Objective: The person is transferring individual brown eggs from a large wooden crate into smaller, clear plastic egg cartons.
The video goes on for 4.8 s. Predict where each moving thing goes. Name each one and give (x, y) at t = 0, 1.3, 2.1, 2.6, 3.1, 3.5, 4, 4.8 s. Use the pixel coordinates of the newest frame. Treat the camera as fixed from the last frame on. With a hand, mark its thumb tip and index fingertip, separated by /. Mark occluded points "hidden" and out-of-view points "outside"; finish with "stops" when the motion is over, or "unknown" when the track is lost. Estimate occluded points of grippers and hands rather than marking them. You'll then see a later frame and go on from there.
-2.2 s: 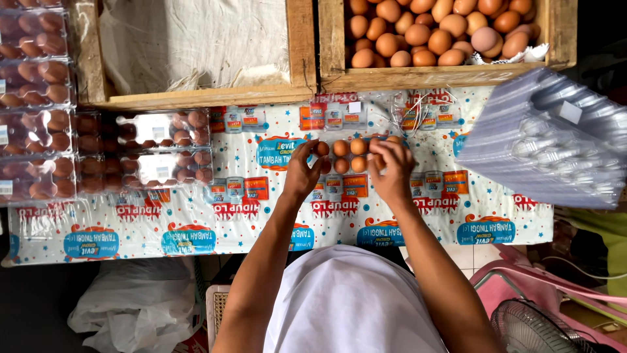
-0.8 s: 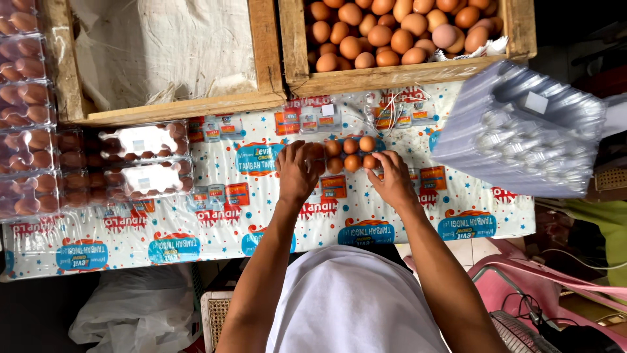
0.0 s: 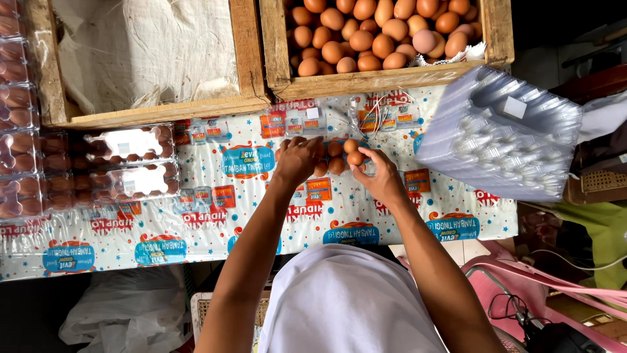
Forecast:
brown egg: hidden hidden hidden hidden hidden hidden (336, 142) (352, 163)
left hand: (316, 158)/(320, 141) (324, 168)/(317, 149) (312, 163)/(302, 144) (285, 168)/(272, 151) (291, 163)/(282, 147) (291, 163)/(283, 147) (307, 157)/(300, 140) (323, 160)/(319, 144)
right hand: (353, 169)/(359, 148) (348, 138)/(350, 131) (337, 153)/(334, 142) (318, 159)/(308, 146) (315, 157)/(308, 146) (320, 159)/(312, 147) (333, 152)/(334, 129) (350, 171)/(351, 158)

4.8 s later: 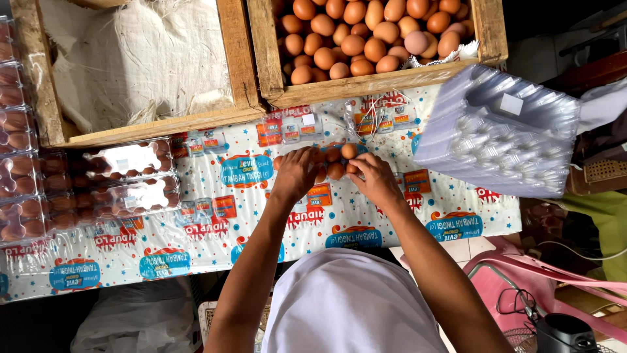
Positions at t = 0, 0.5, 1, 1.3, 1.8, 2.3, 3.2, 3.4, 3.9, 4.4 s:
left hand: (322, 166)/(317, 151) (318, 167)/(318, 152) (271, 149)/(261, 135) (265, 153)/(263, 140) (270, 162)/(264, 147) (274, 169)/(269, 155) (286, 193)/(279, 178) (286, 192)/(279, 177) (307, 189)/(305, 175) (327, 182)/(327, 163)
right hand: (350, 176)/(350, 163) (354, 169)/(356, 159) (346, 129)/(354, 116) (344, 129)/(357, 108) (345, 140)/(358, 123) (362, 148)/(362, 139) (354, 185)/(354, 168) (351, 184)/(351, 168) (356, 179)/(355, 162) (351, 178)/(355, 162)

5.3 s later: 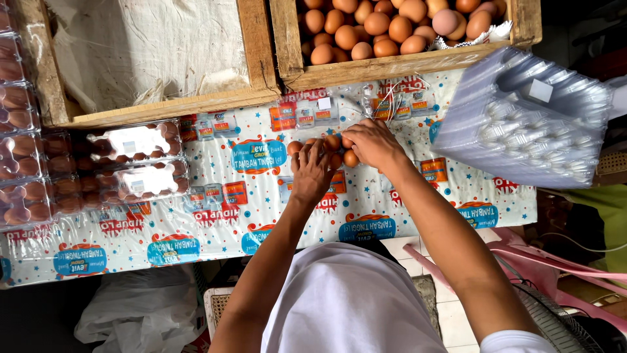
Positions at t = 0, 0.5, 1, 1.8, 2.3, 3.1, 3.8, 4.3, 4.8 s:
left hand: (334, 170)/(330, 154) (335, 169)/(328, 151) (324, 178)/(314, 160) (311, 174)/(299, 160) (309, 174)/(298, 160) (350, 154)/(351, 137) (350, 147)/(352, 138) (283, 132)/(273, 113) (283, 141)/(279, 130)
right hand: (351, 148)/(347, 143) (346, 146)/(344, 137) (348, 149)/(343, 138) (334, 170)/(331, 157) (333, 171)/(332, 158) (376, 151)/(380, 142) (367, 140)/(371, 130) (372, 117)/(379, 103) (371, 124)/(375, 110)

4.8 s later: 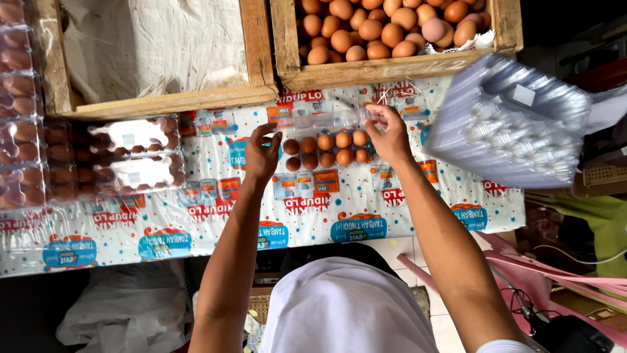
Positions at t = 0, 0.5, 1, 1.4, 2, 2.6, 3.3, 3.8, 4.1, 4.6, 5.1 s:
clear plastic carton filled with eggs: (326, 146) (328, 149) (328, 148) (329, 148) (328, 149) (326, 151) (327, 148) (327, 149) (324, 149) (326, 149) (301, 153)
left hand: (279, 134)/(275, 124) (285, 174)/(287, 174) (287, 178)/(286, 173) (285, 180)/(286, 174) (299, 180)/(298, 175) (322, 176)/(323, 162) (343, 168)/(335, 150) (354, 150)/(342, 131) (341, 151)/(337, 132) (284, 150)/(278, 145) (253, 153)/(247, 146)
right hand: (364, 121)/(367, 108) (368, 169)/(367, 169) (325, 176)/(322, 173) (306, 173)/(304, 172) (322, 171)/(319, 169) (337, 169)/(337, 169) (357, 167)/(358, 166) (366, 144)/(376, 132) (368, 141)/(373, 130) (346, 141)/(359, 120) (320, 152)/(336, 131)

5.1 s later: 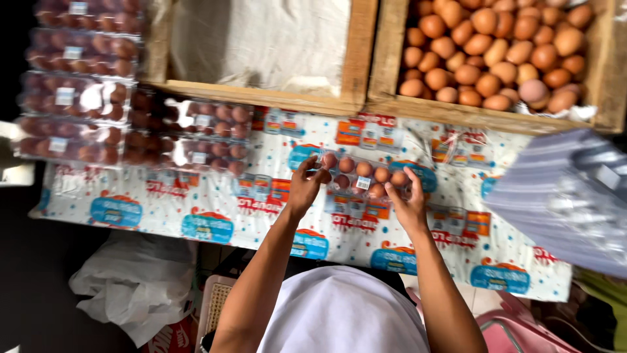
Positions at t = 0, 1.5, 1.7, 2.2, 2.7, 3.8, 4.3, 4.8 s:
clear plastic carton filled with eggs: (363, 176) (204, 113) (202, 111) (195, 110) stops
empty clear plastic egg carton: hidden hidden hidden hidden hidden (592, 192) (618, 182) (387, 155)
left hand: (325, 169)/(316, 158) (196, 147)/(176, 120) (194, 147)/(174, 118) (208, 156)/(195, 132) (354, 190)/(358, 179) (580, 162)/(567, 146) (577, 155)/(563, 137) (339, 161)/(329, 151)
right hand: (388, 183)/(406, 166) (221, 130)/(246, 104) (217, 126)/(242, 100) (266, 142)/(284, 130) (435, 214)/(452, 202) outside outside (442, 170)/(449, 156)

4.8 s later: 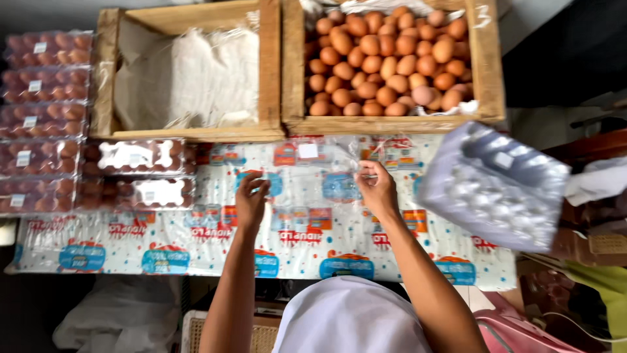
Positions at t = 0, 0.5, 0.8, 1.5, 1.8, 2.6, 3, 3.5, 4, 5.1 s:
empty clear plastic egg carton: (313, 172) (314, 168) (314, 170) (313, 169) (312, 164) (326, 159) stops
light brown egg: (443, 49) (443, 49) (443, 49) (443, 49) (443, 49) (443, 49) (451, 46) (464, 44) (428, 80) (345, 161)
brown egg: hidden hidden hidden hidden hidden hidden hidden (381, 43) (368, 51) (314, 170)
left hand: (269, 182)/(260, 175) (273, 165)/(269, 151) (273, 156)/(269, 147) (268, 157)/(261, 148) (268, 164)/(264, 156) (338, 103)/(343, 95) (385, 72)/(391, 57) (367, 50)/(383, 38) (375, 64)/(368, 39) (320, 179)/(313, 164)
right hand: (358, 178)/(361, 165) (350, 165)/(355, 153) (349, 162)/(354, 152) (347, 166)/(352, 155) (346, 168)/(355, 157) (441, 77)/(441, 63) (454, 64)/(444, 47) (456, 53)/(457, 20) (419, 88)/(427, 59) (344, 170)/(343, 153)

